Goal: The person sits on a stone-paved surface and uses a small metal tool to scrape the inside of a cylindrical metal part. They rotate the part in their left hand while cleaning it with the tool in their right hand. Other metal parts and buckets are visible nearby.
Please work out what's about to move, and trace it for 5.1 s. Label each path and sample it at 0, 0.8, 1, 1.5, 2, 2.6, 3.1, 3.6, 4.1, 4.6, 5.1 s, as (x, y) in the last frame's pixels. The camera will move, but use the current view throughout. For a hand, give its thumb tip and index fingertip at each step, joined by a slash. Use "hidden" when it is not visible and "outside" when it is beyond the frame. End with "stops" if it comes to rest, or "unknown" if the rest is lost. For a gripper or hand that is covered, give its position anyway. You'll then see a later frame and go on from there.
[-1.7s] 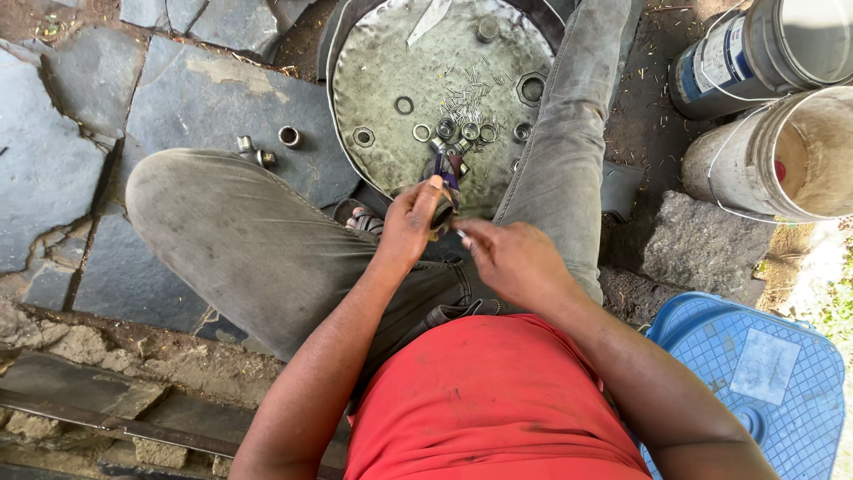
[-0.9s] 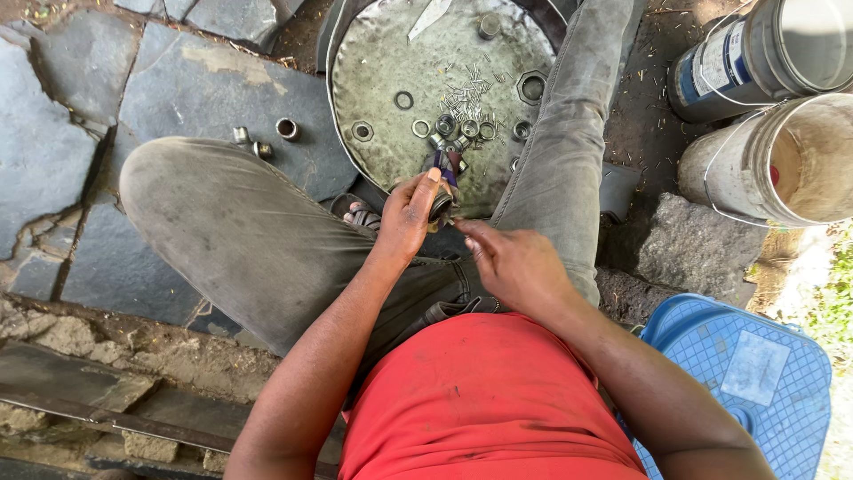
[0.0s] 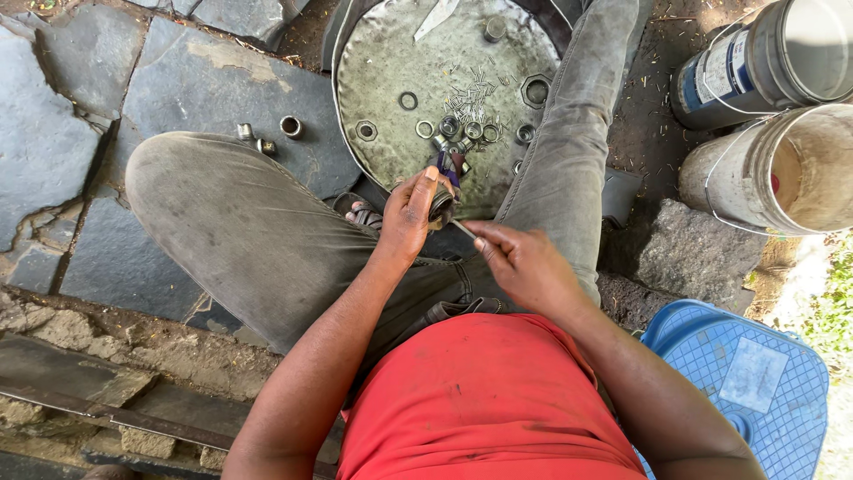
cylindrical metal part: (441, 205) (441, 209) (443, 208) (438, 209) (433, 208) (417, 202) (409, 196) (411, 191) (431, 203) (431, 202) (450, 216)
thin metal scraping tool: (465, 231) (465, 224) (456, 230) (465, 228) (461, 234) (468, 192) (459, 203) (468, 221) (460, 208) (460, 229) (451, 200)
dirty purple and tan rag: (448, 171) (451, 173) (453, 174) (455, 179) (454, 181) (456, 189) (449, 188) (443, 186) (454, 179) stops
left hand: (430, 174)/(449, 192) (429, 175)/(449, 196) (432, 177)/(450, 197) (424, 172)/(447, 198) (415, 169)/(444, 197) (403, 167)/(428, 195) (391, 163)/(418, 190) (383, 159)/(417, 183) (409, 167)/(441, 190) (408, 165)/(443, 191) (428, 182)/(446, 195)
right hand: (479, 247)/(465, 224) (479, 239)/(471, 219) (466, 245)/(458, 224) (475, 239)/(466, 223) (478, 245)/(460, 238) (483, 220)/(481, 200) (478, 230)/(475, 213) (495, 240)/(479, 237) (485, 238)/(472, 210) (482, 248)/(480, 238) (449, 236)/(464, 190)

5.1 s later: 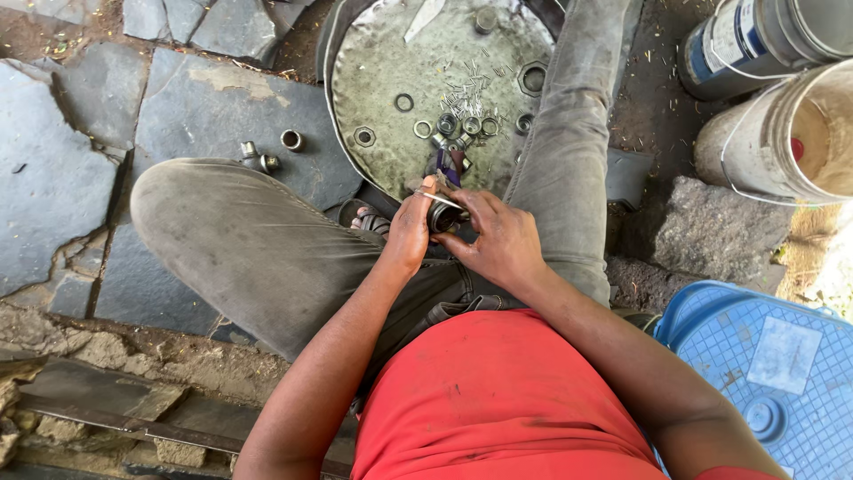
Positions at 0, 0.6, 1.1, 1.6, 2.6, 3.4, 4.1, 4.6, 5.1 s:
cylindrical metal part: (445, 217) (445, 218) (429, 205) (433, 214) (434, 213) (434, 215) (430, 218) stops
thin metal scraping tool: (443, 201) (443, 204) (456, 224) (456, 229) (454, 232) (459, 228) (453, 225) (450, 231) (449, 232)
left hand: (423, 185)/(443, 196) (427, 184)/(454, 194) (408, 178)/(432, 187) (422, 189)/(435, 194) (418, 185)/(435, 199) (421, 191)/(432, 186) (412, 194)/(423, 180) (414, 191)/(435, 203) (412, 191)/(436, 205)
right hand: (444, 238)/(454, 191) (461, 238)/(449, 190) (492, 254)/(476, 227) (489, 260)/(469, 230) (488, 260)/(470, 233) (488, 257)/(472, 230) (478, 254)/(463, 225) (469, 266)/(459, 233) (468, 266)/(464, 244)

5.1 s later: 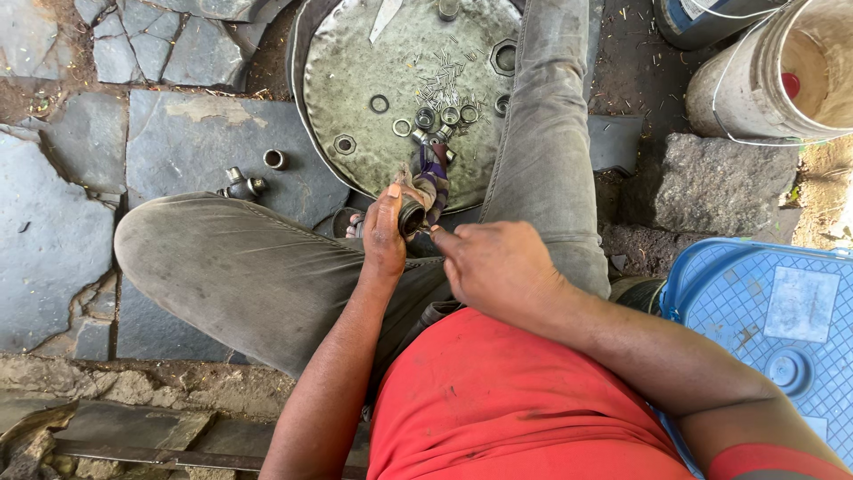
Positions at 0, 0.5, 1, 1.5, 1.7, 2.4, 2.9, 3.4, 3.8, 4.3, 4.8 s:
cylindrical metal part: (411, 217) (405, 214) (402, 214) (412, 214) (409, 216) (409, 216) (404, 213) (403, 219) (405, 220) (383, 207) (424, 218)
thin metal scraping tool: (426, 229) (424, 226) (421, 227) (428, 225) (429, 224) (433, 225) (428, 237) (449, 197) (443, 217) (458, 191) (412, 209)
left hand: (389, 192)/(417, 202) (381, 189)/(408, 195) (378, 190)/(406, 200) (390, 191)/(415, 196) (386, 193)/(412, 194) (384, 193)/(416, 202) (379, 187)/(411, 198) (381, 187)/(424, 212) (386, 190)/(421, 207) (355, 180)/(395, 198) (396, 195)/(413, 186)
right hand: (451, 261)/(444, 239) (446, 257)/(437, 232) (442, 259)/(429, 230) (449, 259)/(438, 227) (452, 255)/(440, 224) (459, 248)/(445, 224) (460, 253)/(446, 237) (468, 215)/(462, 196) (455, 228)/(441, 229) (474, 227)/(467, 226) (420, 235)/(427, 191)

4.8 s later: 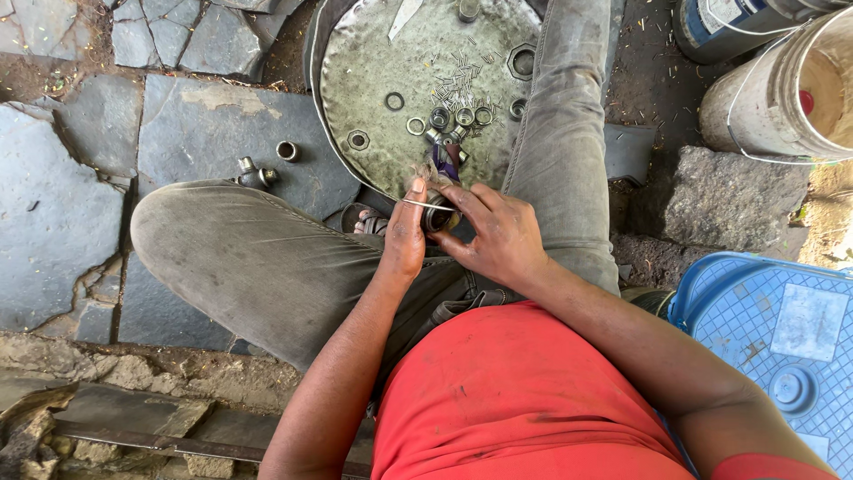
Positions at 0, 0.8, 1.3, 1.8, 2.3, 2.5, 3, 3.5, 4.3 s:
cylindrical metal part: (440, 216) (437, 221) (422, 210) (423, 210) (418, 211) (420, 211) (422, 212) stops
thin metal scraping tool: (431, 205) (444, 205) (449, 228) (448, 225) (445, 230) (448, 228) (443, 236) (445, 233) (448, 225)
left hand: (412, 192)/(429, 184) (408, 185)/(443, 201) (397, 180)/(427, 189) (401, 181)/(425, 193) (394, 181)/(424, 192) (395, 181)/(425, 194) (399, 182)/(425, 195) (411, 186)/(434, 190) (408, 187)/(431, 193)
right hand: (436, 232)/(447, 188) (456, 238)/(455, 197) (486, 257)/(465, 232) (485, 255)/(464, 231) (481, 256)/(459, 235) (485, 255)/(463, 232) (479, 261)/(459, 239) (478, 263)/(460, 241) (480, 253)/(459, 229)

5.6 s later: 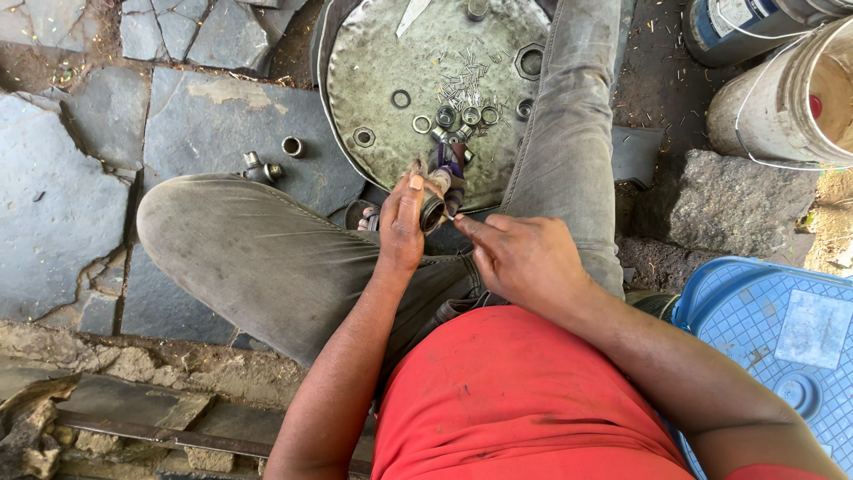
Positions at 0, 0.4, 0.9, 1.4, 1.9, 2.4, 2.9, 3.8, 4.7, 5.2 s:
cylindrical metal part: (431, 212) (431, 212) (427, 210) (427, 210) (422, 208) (421, 207) (407, 201) (420, 203) (424, 204) (439, 214)
thin metal scraping tool: (449, 217) (449, 220) (452, 219) (449, 229) (459, 232) (466, 192) (463, 215) (466, 220) (454, 231) (463, 186)
left hand: (412, 183)/(436, 196) (413, 181)/(436, 197) (407, 181)/(432, 191) (407, 177)/(431, 190) (398, 175)/(430, 194) (400, 171)/(439, 198) (381, 169)/(412, 187) (396, 173)/(428, 187) (400, 173)/(428, 183) (412, 179)/(443, 192)
right hand: (476, 248)/(459, 224) (473, 245)/(458, 227) (482, 242)/(466, 224) (484, 252)/(466, 233) (491, 254)/(474, 236) (489, 216)/(480, 208) (480, 220)/(471, 234) (496, 234)/(492, 222) (482, 246)/(478, 235) (466, 217)/(470, 197)

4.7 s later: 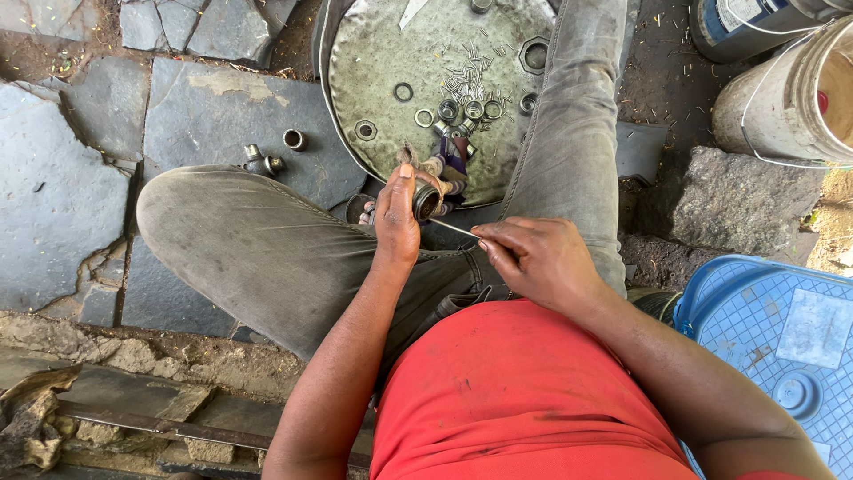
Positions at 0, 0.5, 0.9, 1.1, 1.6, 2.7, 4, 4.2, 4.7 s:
cylindrical metal part: (425, 201) (440, 212) (453, 222) (454, 224) (446, 212) stops
thin metal scraping tool: (456, 229) (465, 184) (438, 226) (442, 215) (485, 219) (469, 226) (468, 232) (470, 228) (465, 237)
left hand: (401, 170)/(429, 181) (413, 177)/(444, 189) (437, 181)/(466, 197) (437, 184)/(459, 190) (432, 174)/(451, 193) (430, 177)/(449, 200) (435, 181)/(451, 201) (433, 179)/(450, 201) (439, 181)/(451, 200)
right hand: (484, 244)/(480, 233) (468, 215)/(472, 195) (468, 214)/(462, 197) (467, 216)/(460, 196) (526, 242)/(507, 223) (495, 257)/(481, 228) (494, 258)/(480, 236) (498, 254)/(483, 230) (494, 263)/(482, 239)

